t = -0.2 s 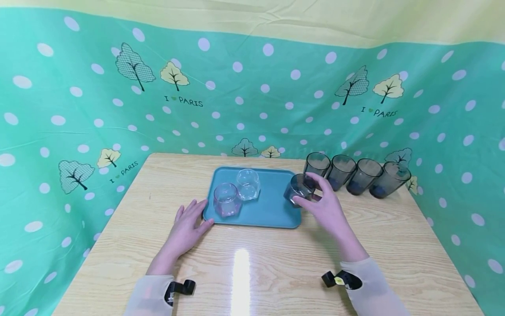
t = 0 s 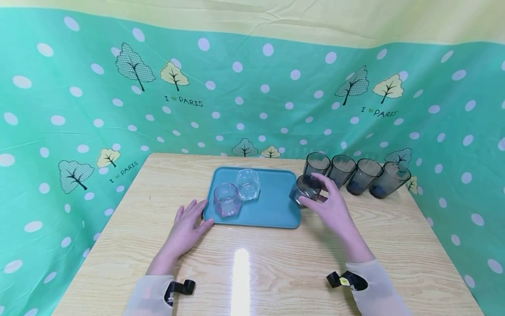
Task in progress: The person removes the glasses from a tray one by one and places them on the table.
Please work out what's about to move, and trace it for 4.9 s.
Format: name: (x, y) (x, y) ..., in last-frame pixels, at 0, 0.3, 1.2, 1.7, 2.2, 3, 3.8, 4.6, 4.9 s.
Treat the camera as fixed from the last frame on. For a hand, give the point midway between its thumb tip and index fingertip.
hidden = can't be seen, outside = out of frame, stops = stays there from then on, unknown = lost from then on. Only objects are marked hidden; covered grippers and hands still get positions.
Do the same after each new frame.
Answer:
short dark gray faceted glass: (305, 191) (311, 192) (318, 198) (317, 198) (316, 199) hidden (316, 199) stops
right hand: (304, 185) (311, 186) (318, 191) stops

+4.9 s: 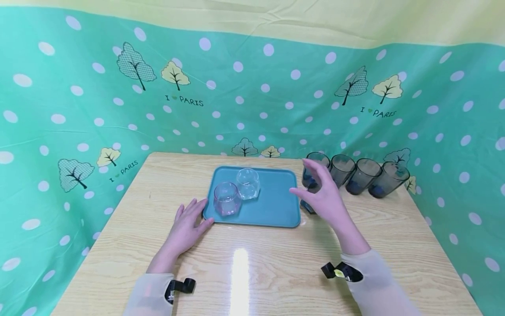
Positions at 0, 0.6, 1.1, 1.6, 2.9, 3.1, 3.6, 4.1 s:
right hand: (295, 174) (272, 172) (258, 172) (251, 173) (244, 178) stops

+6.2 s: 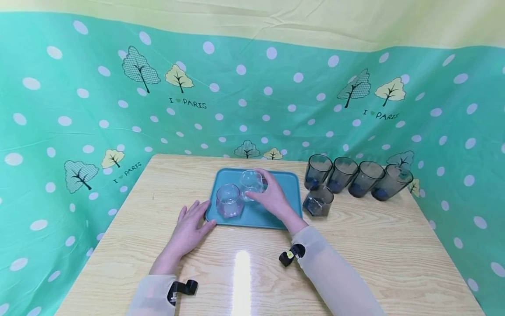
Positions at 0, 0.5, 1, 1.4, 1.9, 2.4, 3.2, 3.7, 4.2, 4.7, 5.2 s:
clear faceted glass: (252, 186) (255, 185) (262, 185) (268, 187) (276, 188) (290, 189) (329, 184) (348, 183) (358, 185) (361, 190) (356, 196)
right hand: (247, 180) (252, 179) (258, 179) (264, 182) (273, 185) (288, 186) (330, 179) (352, 178) (362, 179) (364, 184) (360, 190)

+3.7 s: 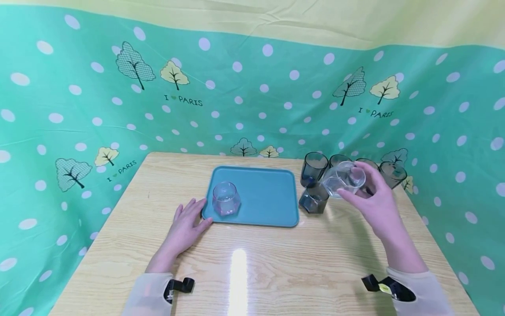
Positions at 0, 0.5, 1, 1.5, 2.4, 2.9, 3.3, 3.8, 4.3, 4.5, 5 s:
clear faceted glass: (344, 180) (353, 182) (356, 187) (351, 193) (346, 199) stops
right hand: (347, 175) (357, 176) (360, 181) (355, 187) (349, 192) (346, 193) (345, 194) (346, 196) (346, 196) (346, 195) (349, 191)

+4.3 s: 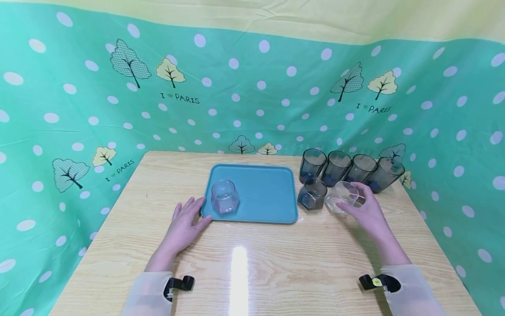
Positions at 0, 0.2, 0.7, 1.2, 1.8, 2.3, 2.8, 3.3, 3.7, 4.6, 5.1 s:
right hand: (344, 192) (344, 192) (347, 188) (347, 179) (328, 170) (303, 170) (278, 172) (259, 174) (246, 177) (227, 188) (222, 191)

